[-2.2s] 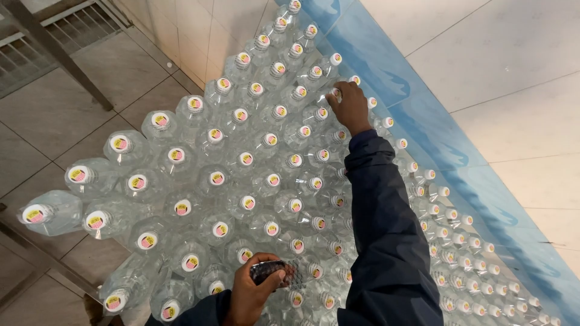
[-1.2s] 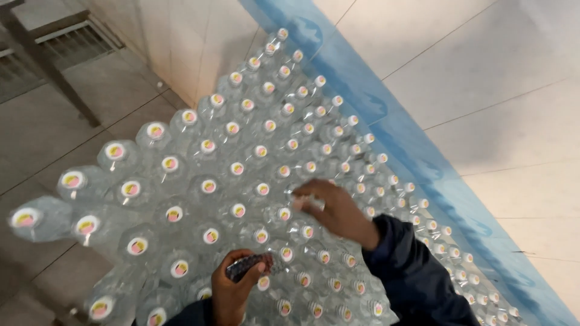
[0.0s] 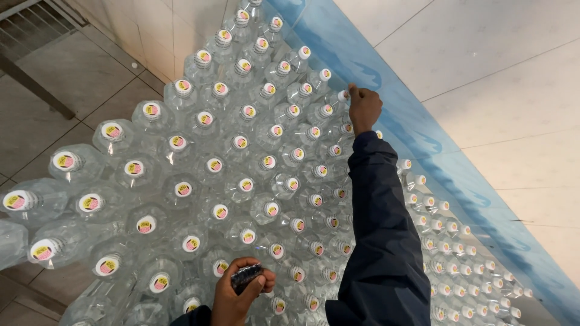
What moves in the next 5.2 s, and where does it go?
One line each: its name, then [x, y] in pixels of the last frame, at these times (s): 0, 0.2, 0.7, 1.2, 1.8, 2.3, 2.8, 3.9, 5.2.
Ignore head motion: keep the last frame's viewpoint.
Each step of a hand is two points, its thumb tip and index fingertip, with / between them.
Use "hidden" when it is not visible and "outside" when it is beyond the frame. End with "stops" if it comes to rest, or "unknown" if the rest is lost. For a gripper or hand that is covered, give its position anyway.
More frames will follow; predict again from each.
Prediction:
bundle of dark-printed plastic cap seals: [246, 277] [247, 276] [247, 277] [245, 280] [245, 279] [246, 279] [242, 282] [244, 304] [250, 291]
clear plastic cap seal: hidden hidden hidden hidden hidden hidden hidden [386, 154] [381, 134]
left hand: [260, 275]/[257, 262] [261, 274]/[258, 261] [261, 275]/[258, 265] [261, 279]/[258, 267] [261, 278]/[258, 270] [262, 279]/[258, 269] [262, 287]/[246, 273] [263, 301]/[260, 288] [265, 289]/[265, 281]
right hand: [352, 83]/[361, 105] [346, 92]/[348, 94] [341, 95]/[345, 93] [336, 98]/[345, 95] [335, 99]/[349, 85] [334, 96]/[344, 93] [304, 211]/[296, 197] [394, 145]/[403, 170] [391, 126]/[394, 146]

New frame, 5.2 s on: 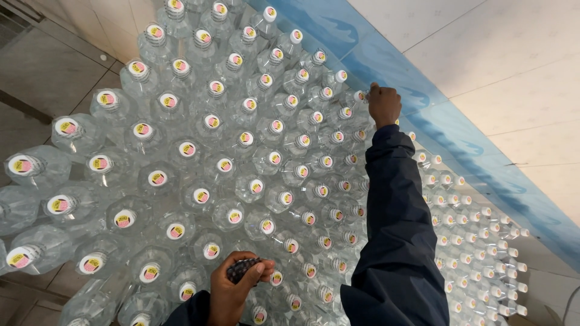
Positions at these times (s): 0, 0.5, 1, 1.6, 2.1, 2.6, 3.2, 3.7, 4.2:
bundle of dark-printed plastic cap seals: [245, 270] [241, 266] [240, 267] [239, 264] [240, 260] [244, 260] [253, 262] [258, 265] [239, 252]
clear plastic cap seal: hidden hidden hidden hidden hidden hidden [320, 53] [294, 33] hidden
left hand: [259, 266]/[259, 258] [256, 262]/[255, 256] [256, 263]/[253, 253] [253, 260]/[250, 253] [250, 256]/[245, 242] [259, 263]/[254, 246] [265, 262]/[260, 250] [268, 263]/[264, 254] [247, 249]/[238, 240]
right hand: [374, 84]/[379, 105] [376, 87]/[381, 96] [369, 81]/[373, 103] [354, 93]/[365, 104] [351, 98]/[380, 77] [261, 269]/[254, 256] [322, 36]/[340, 65] [294, 29]/[307, 46] [258, 126]/[262, 105]

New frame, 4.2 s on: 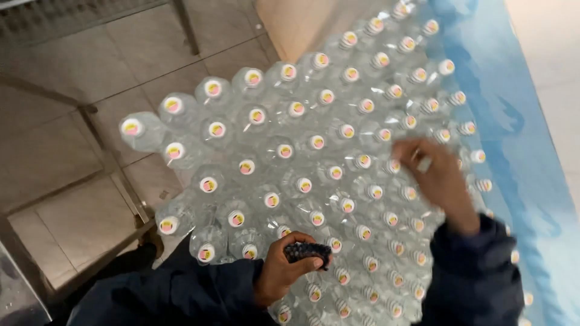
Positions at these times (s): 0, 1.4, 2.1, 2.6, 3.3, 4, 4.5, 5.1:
bundle of dark-printed plastic cap seals: [307, 253] [325, 271] stops
clear plastic cap seal: hidden [449, 48] [450, 58] [446, 55] [448, 56] [439, 56] [433, 55] [433, 55]
left hand: [317, 255]/[310, 241] [337, 275]/[331, 265] stops
right hand: [385, 153]/[396, 136] [453, 50]/[451, 72] [461, 52]/[456, 75] [456, 52]/[451, 74] [458, 53]/[455, 75] [452, 50]/[451, 72] [434, 50]/[439, 68] [418, 55]/[442, 46]

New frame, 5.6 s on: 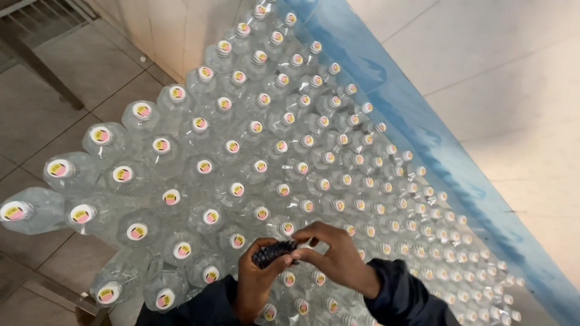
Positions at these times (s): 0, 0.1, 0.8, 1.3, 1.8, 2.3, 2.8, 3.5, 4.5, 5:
bundle of dark-printed plastic cap seals: [274, 253] [275, 262] [284, 302] [270, 268] [269, 266] [267, 265] [264, 262] [277, 288] outside outside
clear plastic cap seal: hidden hidden [406, 204] [372, 104] [374, 106] [361, 100] [359, 103] hidden hidden hidden
left hand: [288, 255]/[280, 246] [292, 266]/[283, 255] [297, 307]/[292, 293] [282, 269]/[274, 260] [280, 265]/[272, 258] [277, 264]/[270, 259] [273, 262]/[265, 248] [294, 293]/[283, 279] outside outside
right hand: [295, 253]/[293, 238] [301, 263]/[296, 256] [413, 204]/[400, 209] [378, 99]/[378, 116] [382, 103]/[381, 118] [362, 99]/[370, 113] [358, 99]/[366, 119] [320, 287]/[320, 264] outside outside

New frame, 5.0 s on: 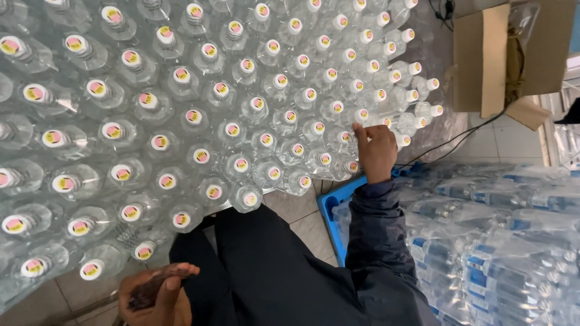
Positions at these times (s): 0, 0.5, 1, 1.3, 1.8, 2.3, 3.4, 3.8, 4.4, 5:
bundle of dark-printed plastic cap seals: [156, 287] [203, 254] [157, 235] [92, 244] outside [47, 293] [13, 250] [57, 244] [56, 241] [60, 238]
clear plastic cap seal: [357, 129] [348, 136] hidden hidden hidden hidden hidden hidden hidden hidden
clear plastic cap seal: hidden hidden hidden [45, 223] outside outside hidden hidden hidden hidden
left hand: [176, 278]/[153, 274] [212, 250]/[201, 241] [170, 233]/[156, 222] [103, 235]/[91, 230] [62, 308]/[41, 306] [62, 273]/[50, 277] [22, 238]/[7, 231] [70, 229]/[55, 224] [68, 221]/[57, 220] [70, 220]/[62, 218]
right hand: [356, 126]/[364, 146] [339, 135]/[351, 133] [154, 242]/[150, 220] [52, 219]/[36, 211] outside outside outside outside outside outside

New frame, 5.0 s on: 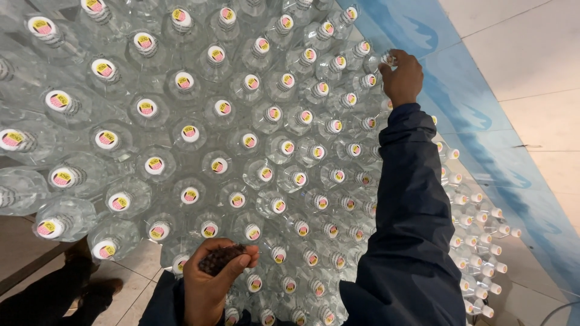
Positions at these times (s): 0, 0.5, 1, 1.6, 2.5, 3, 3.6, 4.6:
bundle of dark-printed plastic cap seals: [223, 258] [223, 257] [242, 246] [245, 259] [240, 257] [256, 248] [256, 256] [254, 249]
clear plastic cap seal: hidden hidden hidden [407, 124] [387, 106] hidden hidden hidden
left hand: [244, 259]/[235, 244] [242, 259]/[234, 241] [243, 251]/[241, 221] [258, 259]/[253, 243] [253, 256]/[250, 242] [262, 252]/[257, 226] [267, 258]/[259, 235] [266, 254]/[257, 232]
right hand: [381, 63]/[391, 51] [379, 59]/[391, 70] [268, 257]/[263, 220] [415, 119]/[410, 133] [377, 103]/[390, 112] [334, 184]/[335, 165] [423, 141]/[416, 150] [366, 168]/[367, 153]

